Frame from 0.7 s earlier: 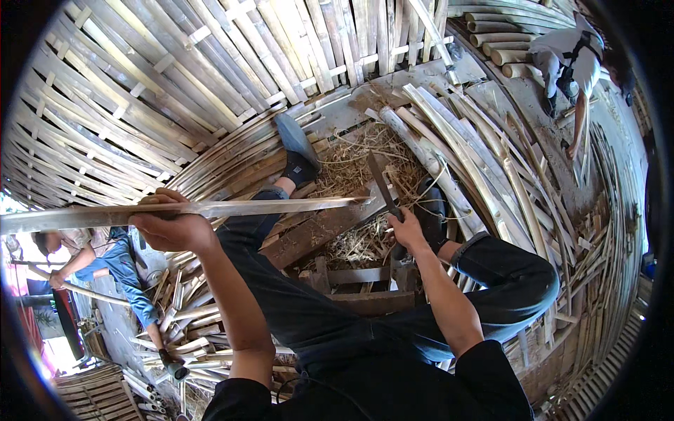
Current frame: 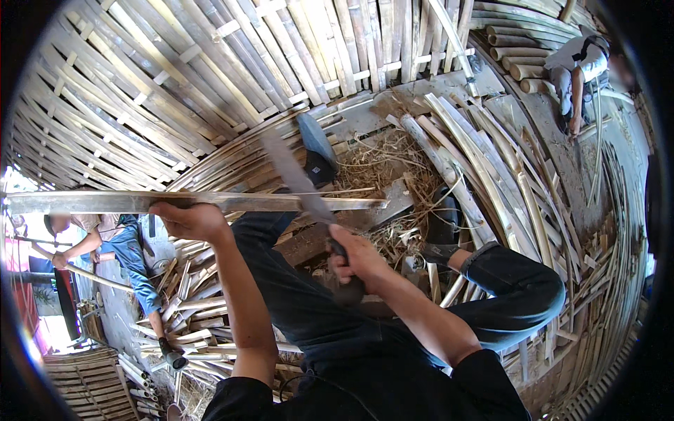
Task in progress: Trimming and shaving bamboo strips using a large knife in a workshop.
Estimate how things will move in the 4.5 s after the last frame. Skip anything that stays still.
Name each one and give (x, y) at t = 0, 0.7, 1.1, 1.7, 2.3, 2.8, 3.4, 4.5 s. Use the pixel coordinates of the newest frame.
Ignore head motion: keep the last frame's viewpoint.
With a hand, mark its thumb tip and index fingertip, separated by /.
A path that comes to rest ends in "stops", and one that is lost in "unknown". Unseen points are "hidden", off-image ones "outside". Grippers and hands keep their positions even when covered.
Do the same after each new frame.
large knife with dark handle: (314, 208) (340, 163) (451, 198) (410, 224) (410, 243) (410, 243) (410, 240) (433, 222)
long flat bamboo strip: (195, 201) (192, 112) (191, 104) (473, 136) stops
long flat bamboo strip: hidden hidden hidden hidden (256, 129) (276, 126) (280, 117) (236, 151)
left hand: (149, 212)/(165, 187) (189, 132)/(229, 130) (96, 120)/(111, 97) (461, 160)/(443, 143) (292, 113)/(294, 111) (290, 136)/(290, 119) (285, 121)/(286, 114) (207, 129)/(206, 99)
right hand: (335, 224)/(332, 247) (378, 182)/(361, 215) (456, 225)/(446, 239) (423, 254)/(418, 264) (419, 275)/(415, 282) (417, 268)/(414, 278) (417, 266)/(414, 276) (426, 249)/(428, 252)

